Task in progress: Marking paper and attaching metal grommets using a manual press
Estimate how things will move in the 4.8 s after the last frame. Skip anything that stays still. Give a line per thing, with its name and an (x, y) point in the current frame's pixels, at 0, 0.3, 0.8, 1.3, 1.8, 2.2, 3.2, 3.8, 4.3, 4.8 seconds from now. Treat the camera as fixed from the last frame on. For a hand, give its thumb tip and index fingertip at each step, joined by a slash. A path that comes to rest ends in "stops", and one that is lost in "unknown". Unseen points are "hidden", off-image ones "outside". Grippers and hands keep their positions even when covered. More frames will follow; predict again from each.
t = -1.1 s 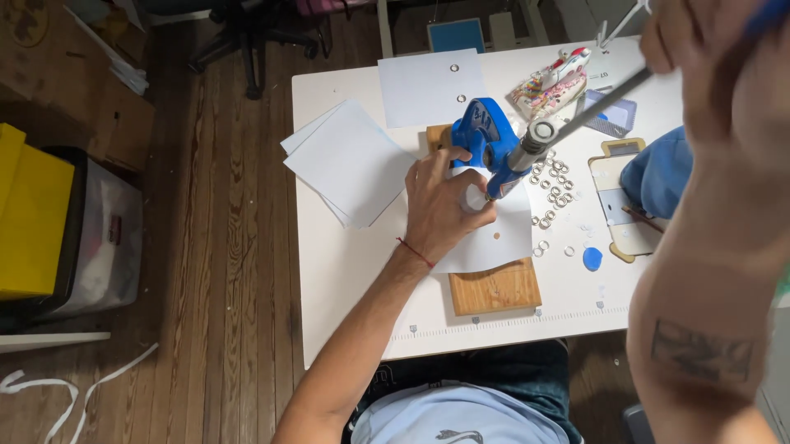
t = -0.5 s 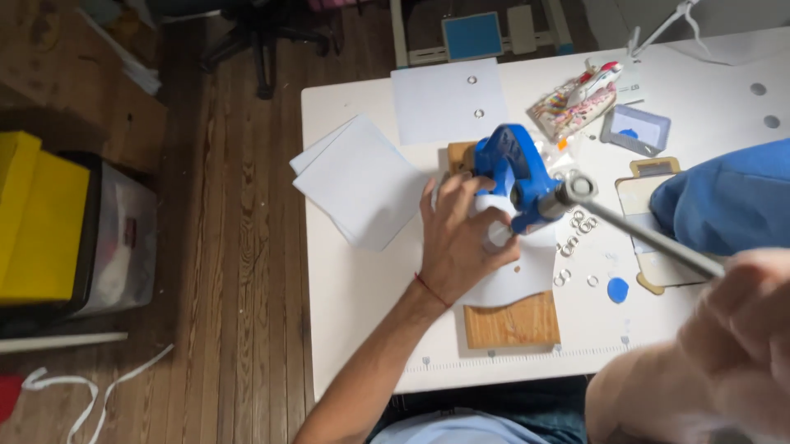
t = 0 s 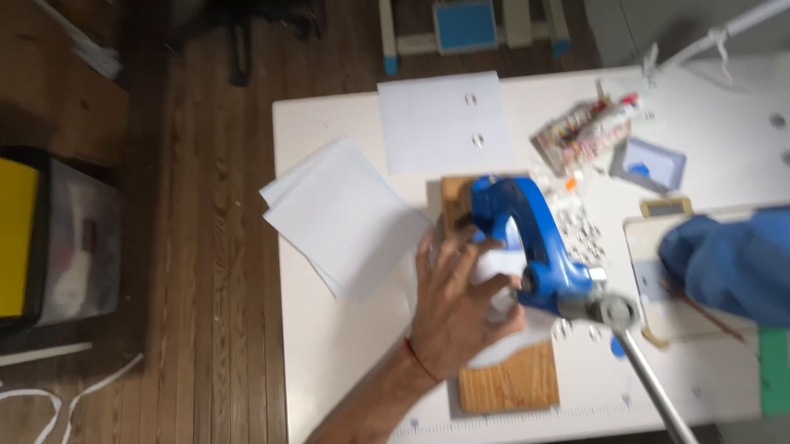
white paper sheet with two holes: (506, 314) (506, 321) (488, 351) (487, 388) outside outside outside (484, 442) (478, 443) (494, 376)
metal lever of the blue grommet press: (665, 291) (635, 247) (594, 184) stops
silver metal grommet: hidden hidden hidden hidden (569, 308) (566, 309) hidden (514, 405) (507, 406) (520, 338)
left hand: (517, 303)/(515, 286) (519, 318)/(513, 249) (502, 318)/(497, 260) (474, 360)/(462, 360) outside outside (463, 419)/(436, 390) (466, 411)/(445, 383) (469, 408)/(447, 388) (474, 374)/(450, 334)

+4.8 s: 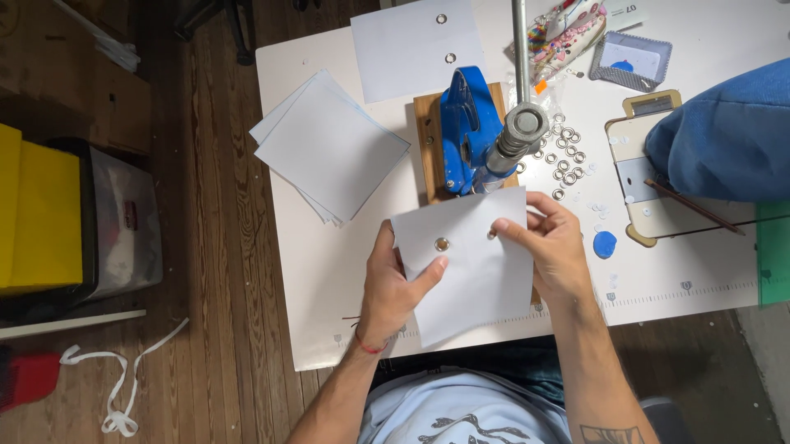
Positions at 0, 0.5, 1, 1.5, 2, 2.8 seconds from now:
white paper sheet with two holes: (467, 265) (467, 239) (498, 297) (495, 319) (478, 327) (454, 303)
silver metal grommet: (492, 232) (501, 251) (511, 271) (520, 292) (500, 307) (487, 270)
thin metal washer ring: hidden hidden (406, 228) (420, 243) hidden hidden
left hand: (443, 259)/(421, 229) (424, 211)/(394, 164) (461, 297)/(460, 278) (414, 246)/(413, 227) (422, 237)/(422, 235) (375, 276)/(467, 264)
right hand: (494, 226)/(503, 202) (490, 182)/(509, 158) (539, 265)/(539, 255) (522, 282)/(528, 275) (507, 300)/(507, 291) (491, 266)/(501, 265)

